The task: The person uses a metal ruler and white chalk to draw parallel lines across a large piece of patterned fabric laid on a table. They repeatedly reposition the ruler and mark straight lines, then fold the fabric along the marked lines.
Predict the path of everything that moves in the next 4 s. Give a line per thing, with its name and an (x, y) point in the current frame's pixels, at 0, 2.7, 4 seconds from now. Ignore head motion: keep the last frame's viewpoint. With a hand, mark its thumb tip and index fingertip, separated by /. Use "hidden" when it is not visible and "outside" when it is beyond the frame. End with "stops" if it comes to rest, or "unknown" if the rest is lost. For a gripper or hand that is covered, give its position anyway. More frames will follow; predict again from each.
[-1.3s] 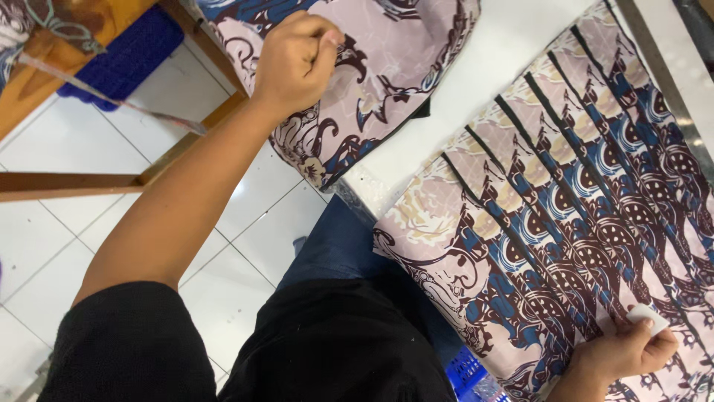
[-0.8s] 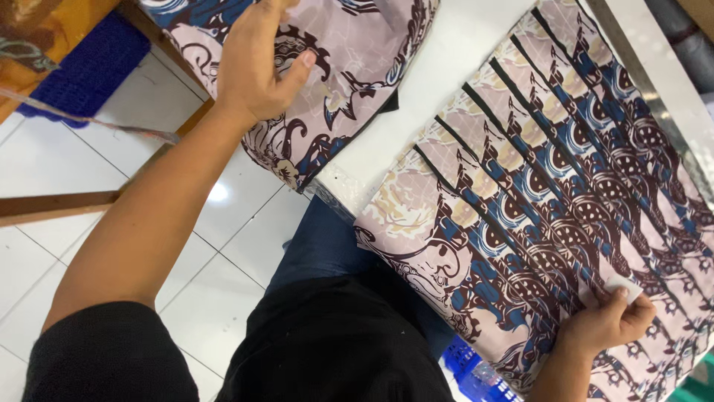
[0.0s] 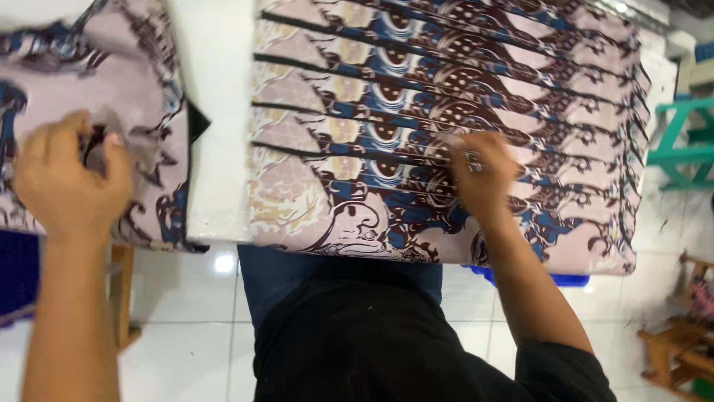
white tailor's chalk: (452, 141) (327, 134) hidden
staggered stack of batik fabric panels: (441, 123) (424, 159) (422, 184)
pink floral batik fabric piece: (95, 128) (198, 230) (198, 230)
left hand: (122, 146)/(102, 130) (293, 137)/(292, 114) (198, 161)/(182, 136)
right hand: (453, 148)/(453, 143) (537, 171)/(578, 150) (478, 259)/(460, 236)

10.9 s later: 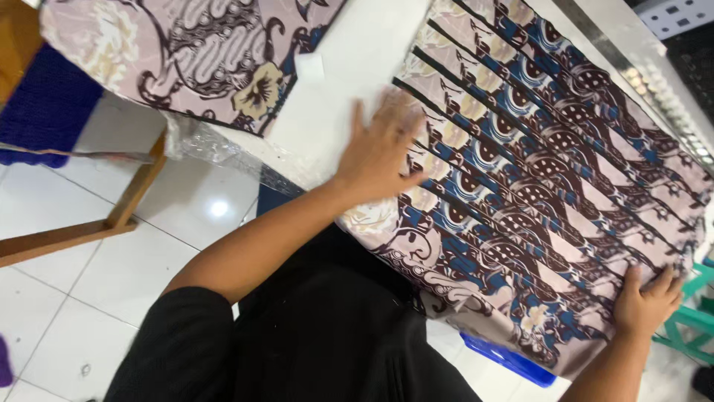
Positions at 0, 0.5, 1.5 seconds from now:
staggered stack of batik fabric panels: (530, 184) (532, 189) (624, 210)
left hand: (425, 180)/(419, 112) (427, 129)/(397, 53) (591, 217)/(664, 197)
right hand: (633, 267)/(674, 263) (661, 261)/(704, 265) (703, 253)/outside

